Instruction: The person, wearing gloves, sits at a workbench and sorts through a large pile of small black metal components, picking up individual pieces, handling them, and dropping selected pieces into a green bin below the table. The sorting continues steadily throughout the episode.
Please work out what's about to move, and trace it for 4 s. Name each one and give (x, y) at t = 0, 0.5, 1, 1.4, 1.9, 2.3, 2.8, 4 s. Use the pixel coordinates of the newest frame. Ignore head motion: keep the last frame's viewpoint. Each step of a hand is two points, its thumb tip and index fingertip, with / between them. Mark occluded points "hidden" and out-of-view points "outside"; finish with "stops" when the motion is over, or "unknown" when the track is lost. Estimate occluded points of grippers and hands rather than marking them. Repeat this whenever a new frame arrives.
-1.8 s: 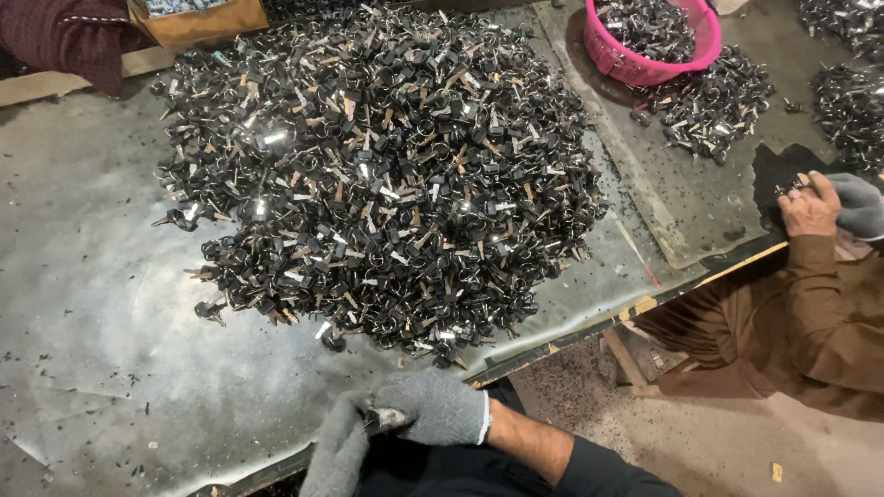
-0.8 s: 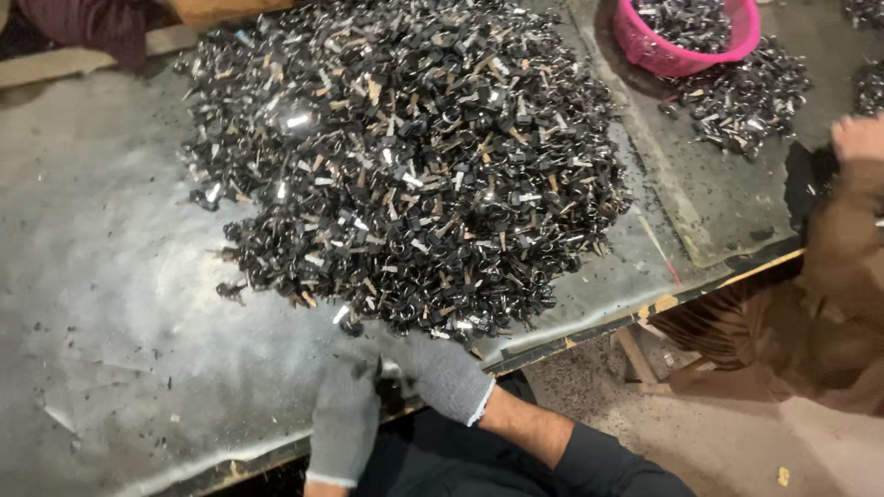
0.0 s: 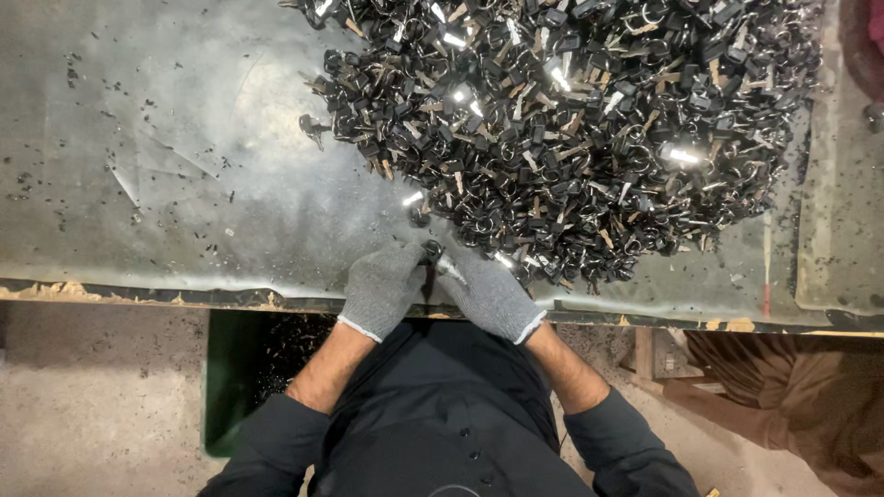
black-headed keys on ring: (417, 211) (417, 211) (417, 211) (417, 211) (417, 211) (417, 211) (417, 211) (433, 248)
left hand: (419, 270)/(419, 255) (421, 269)/(416, 236) (413, 267)/(421, 250) (413, 264)/(422, 237) (414, 272)/(417, 261) (416, 274)/(413, 277) (423, 286)/(402, 299) (416, 267)/(421, 244)
right hand: (443, 281)/(445, 217) (453, 279)/(461, 262) (446, 277)/(450, 241) (452, 276)/(452, 259) (441, 279)/(450, 234) (448, 285)/(454, 259) (440, 281)/(448, 257) (454, 271)/(451, 247)

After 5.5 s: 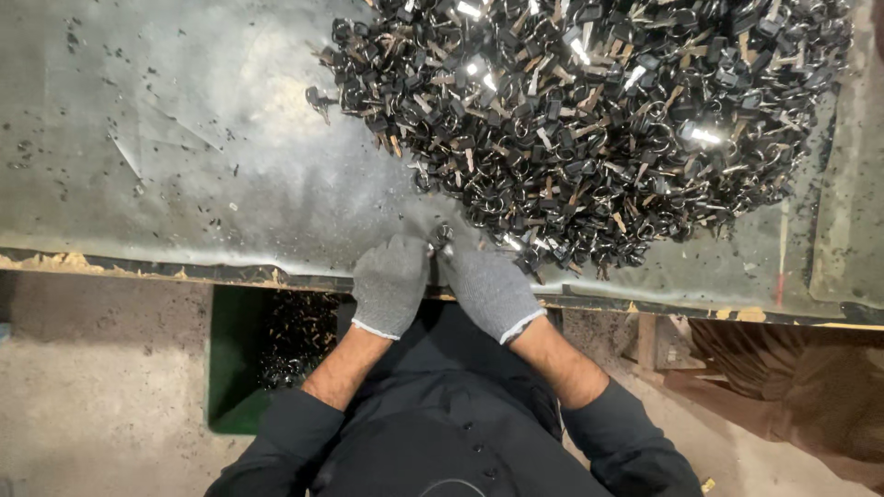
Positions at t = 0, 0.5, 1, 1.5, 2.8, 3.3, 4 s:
black-headed keys on ring: hidden hidden hidden (442, 279) (429, 228) stops
small metal trimming blade: (447, 250) (449, 247) (452, 248) (460, 287) (441, 254) (439, 248) (435, 241)
left hand: (422, 249)/(412, 250) (428, 262)/(420, 262) (412, 213)/(400, 182) (437, 274)/(444, 255) (416, 256)/(414, 247) stops
right hand: (452, 262)/(465, 234) (442, 265)/(453, 213) (451, 264)/(459, 212) (443, 295)/(444, 261) (439, 270)/(443, 207) (445, 276)/(446, 233) (449, 254)/(457, 206)

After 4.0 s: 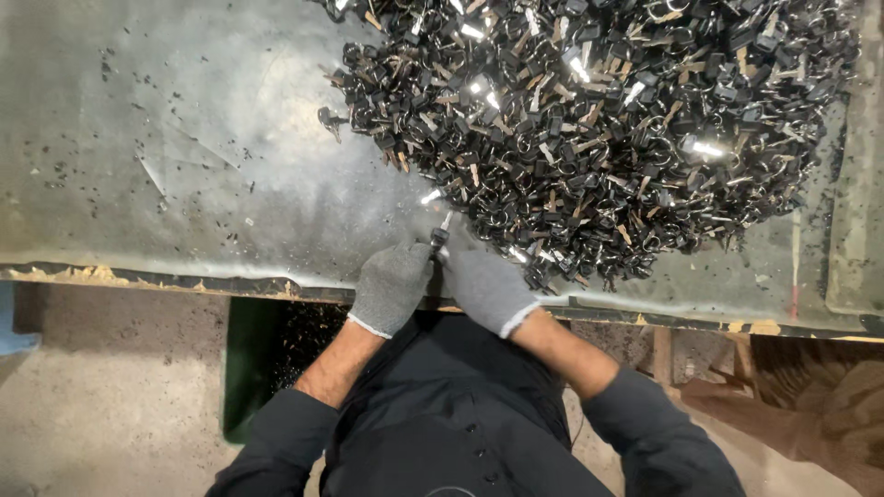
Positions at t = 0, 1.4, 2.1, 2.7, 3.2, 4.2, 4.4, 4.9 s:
black-headed keys on ring: (439, 235) (442, 256) (450, 242) (446, 241) (446, 245) (442, 238) (444, 242) (443, 248)
small metal trimming blade: (443, 253) (442, 271) (449, 267) (456, 263) (454, 259) (450, 259) (450, 259) (446, 268)
left hand: (425, 261)/(424, 257) (428, 273)/(422, 278) (445, 242)/(453, 224) (431, 266)/(431, 243) (433, 266)/(439, 237) (426, 263)/(435, 246) (429, 268)/(430, 254) (434, 274)/(428, 276)
right hand: (457, 265)/(464, 218) (457, 282)/(461, 259) (445, 298)/(450, 280) (452, 273)/(463, 255) (462, 272)/(470, 260) (453, 276)/(454, 250) (453, 272)/(464, 232) (451, 276)/(461, 240)

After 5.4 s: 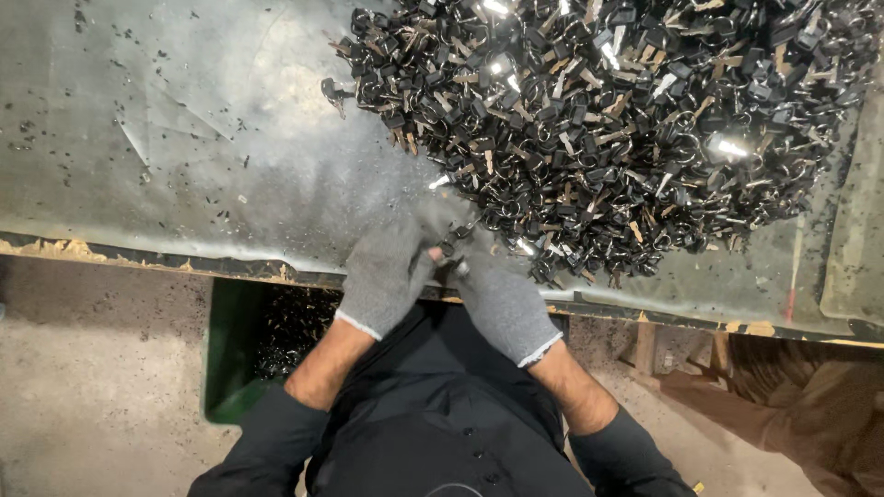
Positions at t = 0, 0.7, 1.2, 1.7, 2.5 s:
black-headed keys on ring: (447, 179) (447, 179) (447, 179) (447, 179) (439, 229)
small metal trimming blade: (461, 266) (460, 250) (456, 250) (473, 258) (472, 243)
left hand: (434, 255)/(429, 242) (437, 250)/(431, 246) (435, 261)/(427, 265) (367, 253)/(353, 247) (437, 250)/(441, 230)
right hand: (461, 285)/(473, 257) (464, 263)/(477, 243) (455, 269)/(470, 254) (460, 273)/(474, 215) (463, 261)/(482, 245)

